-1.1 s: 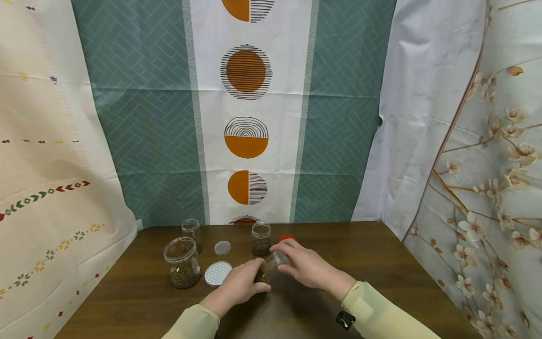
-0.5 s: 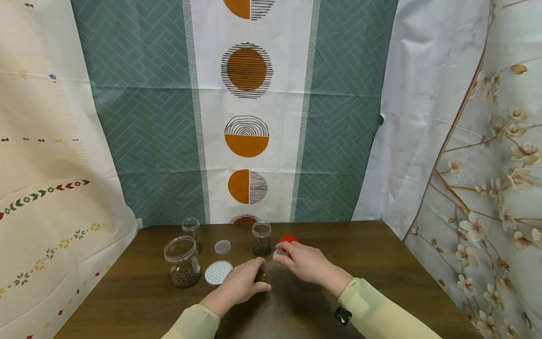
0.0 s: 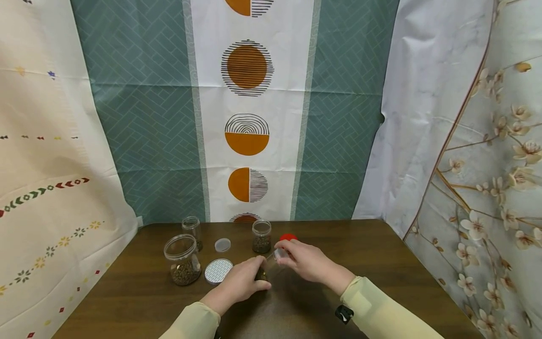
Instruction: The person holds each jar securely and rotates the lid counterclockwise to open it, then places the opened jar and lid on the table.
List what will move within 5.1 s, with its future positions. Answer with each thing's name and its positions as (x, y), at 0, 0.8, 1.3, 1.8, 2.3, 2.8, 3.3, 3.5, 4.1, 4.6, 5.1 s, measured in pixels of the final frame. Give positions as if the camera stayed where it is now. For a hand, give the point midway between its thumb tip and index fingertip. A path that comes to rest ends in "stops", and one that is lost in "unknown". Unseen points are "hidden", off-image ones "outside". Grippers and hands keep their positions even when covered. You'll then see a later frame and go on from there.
small translucent plastic lid: (279, 254) (281, 257) (282, 254) (280, 255) (280, 254) (282, 254) (283, 255) (283, 255) (285, 256) (288, 253) (296, 253)
right hand: (274, 258) (276, 260) (275, 255) (275, 255) (275, 257) (275, 256) (276, 256) (276, 255) (278, 256) (283, 253) (289, 254)

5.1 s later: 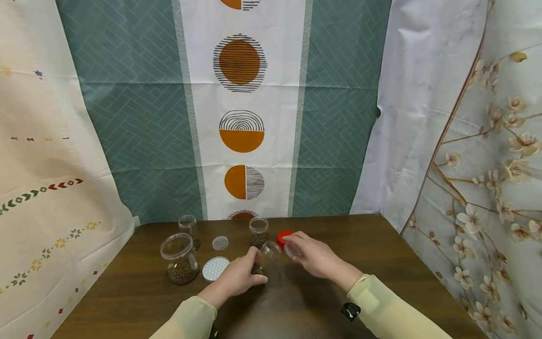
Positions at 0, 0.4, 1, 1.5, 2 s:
right hand: (286, 251) (287, 253) (288, 257) (285, 260) (285, 263)

